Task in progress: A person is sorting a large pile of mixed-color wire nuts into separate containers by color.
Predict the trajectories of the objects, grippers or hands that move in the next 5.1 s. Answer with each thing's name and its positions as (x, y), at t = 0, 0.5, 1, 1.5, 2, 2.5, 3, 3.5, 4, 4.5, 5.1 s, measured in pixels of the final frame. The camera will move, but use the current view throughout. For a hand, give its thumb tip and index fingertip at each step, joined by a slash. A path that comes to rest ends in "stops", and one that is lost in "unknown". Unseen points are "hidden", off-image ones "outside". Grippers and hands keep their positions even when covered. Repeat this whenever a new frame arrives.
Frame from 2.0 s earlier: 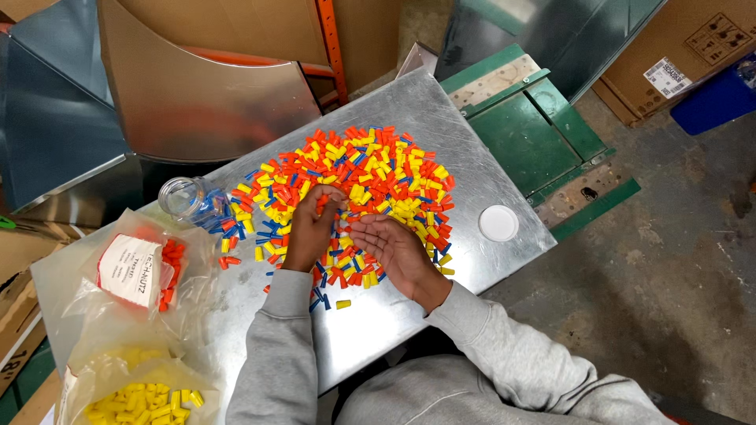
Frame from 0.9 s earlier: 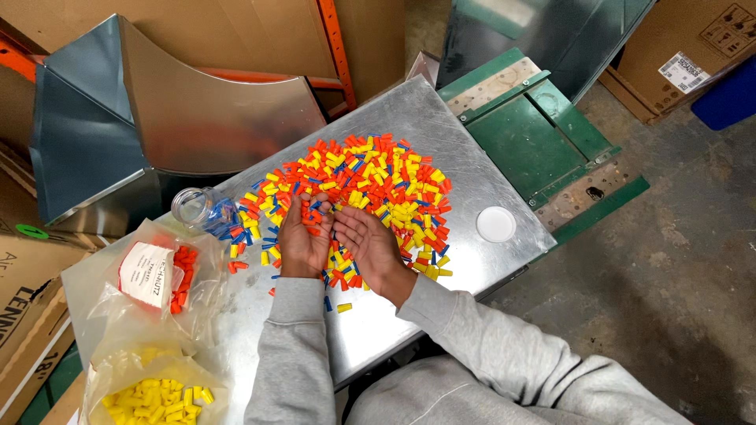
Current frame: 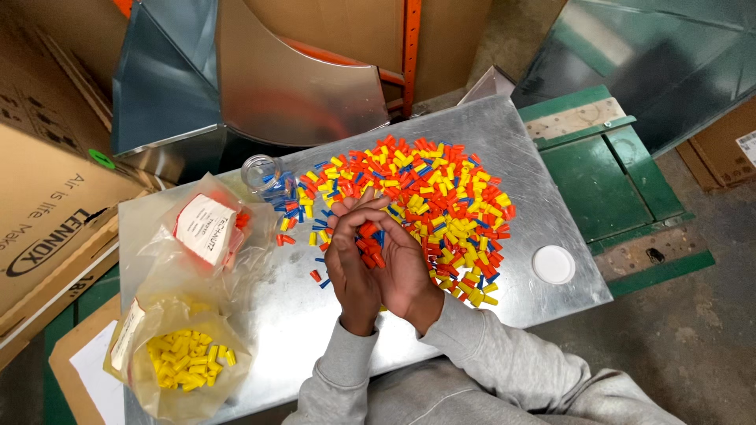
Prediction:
handful of orange and blue wire nuts: (370, 244) (367, 244) (364, 249) (363, 249) (370, 257) (362, 243) (364, 243) (372, 254) (377, 258) (362, 249) (336, 267)
left hand: (332, 236)/(384, 219) (348, 250)/(357, 230) (352, 259)/(349, 234) (332, 243)/(340, 233) (372, 241)/(368, 227) (323, 198)/(324, 188) (258, 156)/(255, 159) (370, 233)/(373, 217) (365, 239)/(370, 222) (261, 160)/(248, 148) (260, 265)/(258, 247)
right hand: (378, 209)/(354, 209) (375, 211)/(337, 199) (369, 216)/(333, 208) (369, 219)/(336, 211) (373, 210)/(343, 207) (369, 213)/(343, 207) (373, 215)/(341, 208) (389, 210)/(352, 212) (380, 210)/(351, 215) (373, 218)/(340, 215) (341, 234)/(309, 242)

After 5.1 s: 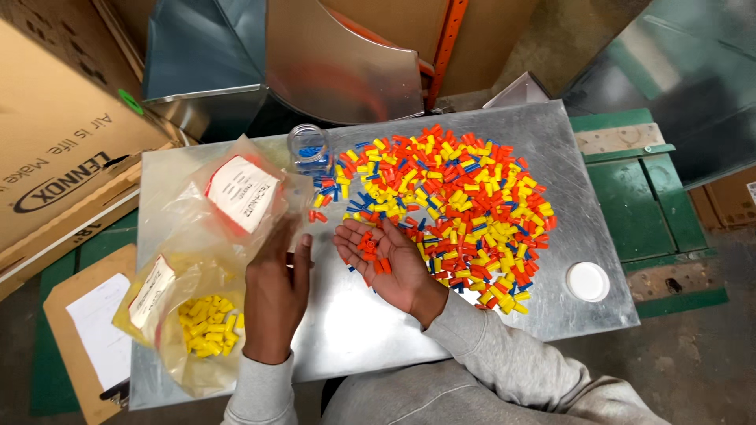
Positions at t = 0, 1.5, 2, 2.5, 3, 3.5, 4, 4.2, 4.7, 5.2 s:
bunch of orange wire nuts: hidden (424, 237) (406, 238) (465, 258) (484, 276) (480, 273) (469, 254) (485, 242) (483, 246) (478, 248)
left hand: (312, 240)/(307, 221) (422, 250)/(424, 227) (412, 244)/(413, 227) (479, 265)/(487, 239) (426, 239)/(427, 221) (415, 231)/(422, 217) (460, 237)/(466, 221) (440, 214)/(448, 207) (431, 230)/(443, 223) (429, 236)/(450, 228)
right hand: (384, 220)/(348, 223) (440, 264)/(430, 248) (443, 255)/(436, 249) (466, 247)/(463, 241) (499, 256)/(483, 251) (492, 256)/(477, 251) (487, 237)/(465, 226) (497, 230)/(475, 213) (502, 236)/(482, 220) (501, 234)/(479, 224)

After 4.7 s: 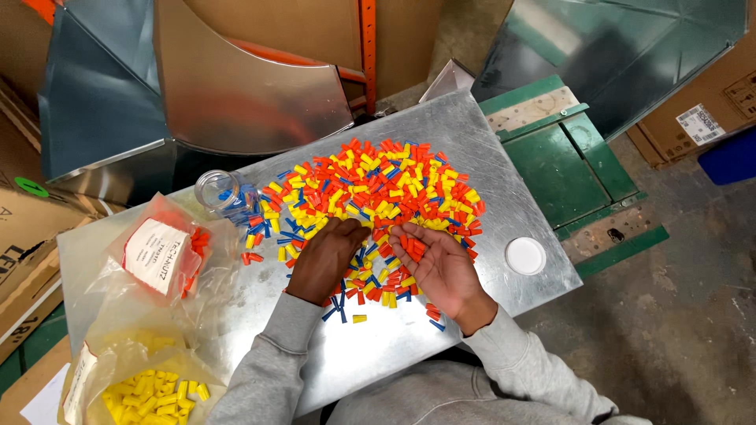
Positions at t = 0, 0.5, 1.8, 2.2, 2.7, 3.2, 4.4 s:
bunch of orange wire nuts: (412, 247) (407, 250) (419, 250) (421, 252) (403, 263) (345, 286) hidden
left hand: (359, 243)/(371, 233) (359, 249)/(378, 236) (380, 239)/(381, 221) (370, 236)/(375, 233) (367, 242)/(365, 238) (325, 285)/(317, 261) (264, 300)/(258, 284)
right hand: (426, 234)/(406, 222) (425, 232)/(404, 227) (433, 231)/(419, 229) (436, 230)/(421, 231) (414, 244)/(398, 243) (345, 264)/(329, 263) (290, 232)/(260, 240)

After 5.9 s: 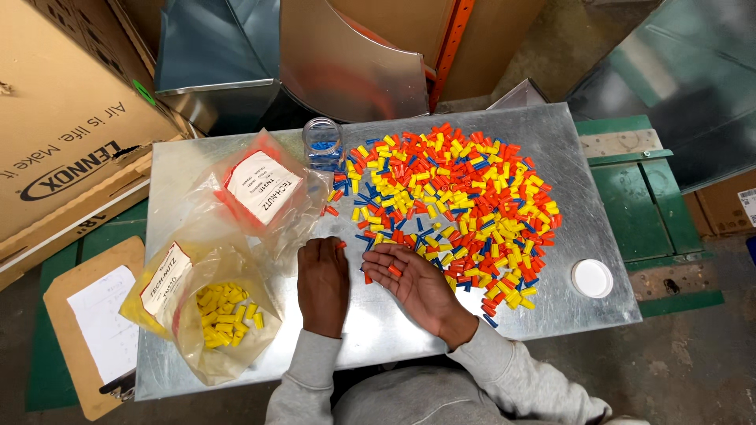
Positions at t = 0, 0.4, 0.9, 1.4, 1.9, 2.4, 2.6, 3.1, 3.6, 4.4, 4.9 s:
bunch of orange wire nuts: (395, 270) (397, 256) (396, 259) (386, 252) (389, 250) (382, 246) (367, 243) hidden hidden hidden hidden
left hand: (338, 247)/(339, 242) (364, 248)/(358, 242) (335, 212)/(330, 202) (353, 246)/(347, 236) (342, 205)/(340, 187) (355, 221)/(354, 214) (356, 248)/(347, 229) (325, 289)/(332, 289) (369, 288)/(372, 275) (384, 279)/(391, 253) (411, 264)/(412, 249)
right hand: (397, 249)/(376, 246) (404, 235)/(378, 231) (411, 237)/(382, 237) (397, 231)/(371, 233) (399, 230)/(374, 228) (394, 227)/(368, 223) (378, 225)/(353, 223) (326, 145)/(264, 165) (403, 214)/(380, 217) (456, 260)/(436, 259) (474, 251)/(451, 253)

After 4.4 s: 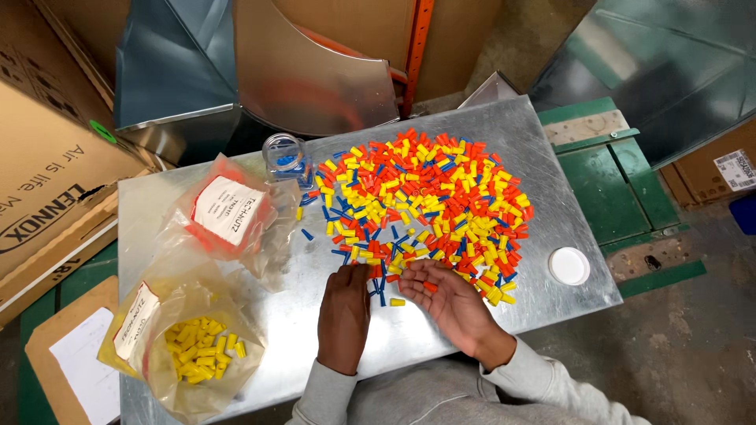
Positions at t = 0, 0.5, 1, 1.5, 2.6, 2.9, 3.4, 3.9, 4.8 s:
bunch of orange wire nuts: (430, 287) (438, 273) (445, 283) (442, 281) (440, 285) (447, 285) (445, 284) (455, 278) (371, 248)
left hand: (365, 291)/(370, 263) (388, 273)/(388, 259) (381, 272)/(391, 250) (380, 269)/(389, 248) (404, 282)/(407, 267) (394, 278)/(397, 263) (398, 284)/(406, 270) (410, 276)/(417, 263) (366, 266)/(370, 258)
right hand: (431, 265)/(413, 266) (449, 253)/(426, 257) (455, 258)/(431, 263) (446, 262)/(427, 264) (454, 261)/(429, 260) (460, 262)/(434, 260) (456, 262)/(434, 261) (465, 257)/(443, 254) (375, 226)/(359, 230)

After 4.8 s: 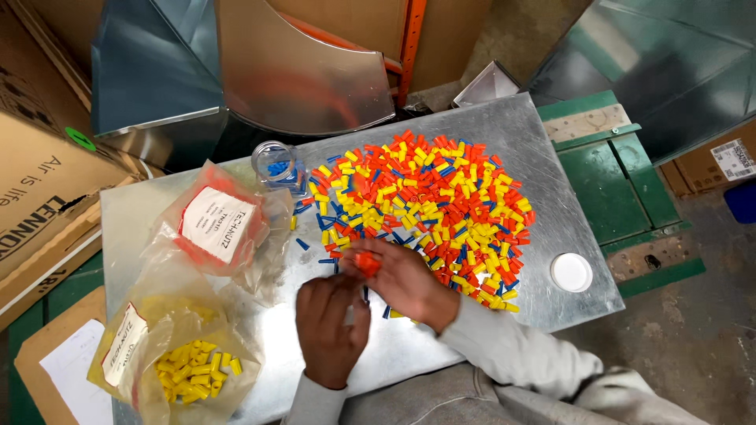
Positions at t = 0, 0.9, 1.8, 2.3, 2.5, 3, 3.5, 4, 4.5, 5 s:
bunch of blue wire nuts: hidden hidden hidden (362, 327) (395, 321) (402, 327) (383, 301) (282, 152) (277, 154) hidden
left hand: (362, 289)/(366, 281) (371, 303)/(345, 282) (354, 312)/(365, 295) (371, 326)/(367, 330) (381, 311)/(379, 308) (368, 315)/(368, 322) (338, 277)/(339, 260) (340, 274)/(347, 255) (339, 288)/(344, 268) (342, 279)/(338, 280)
right hand: (370, 241)/(353, 244) (386, 267)/(373, 280) (385, 330)/(369, 327) (398, 303)/(368, 306) (402, 302)/(392, 306) (412, 307)/(385, 310) (398, 279)/(370, 284) (268, 105)/(257, 138) (232, 107)/(257, 145) (252, 113)/(263, 135)

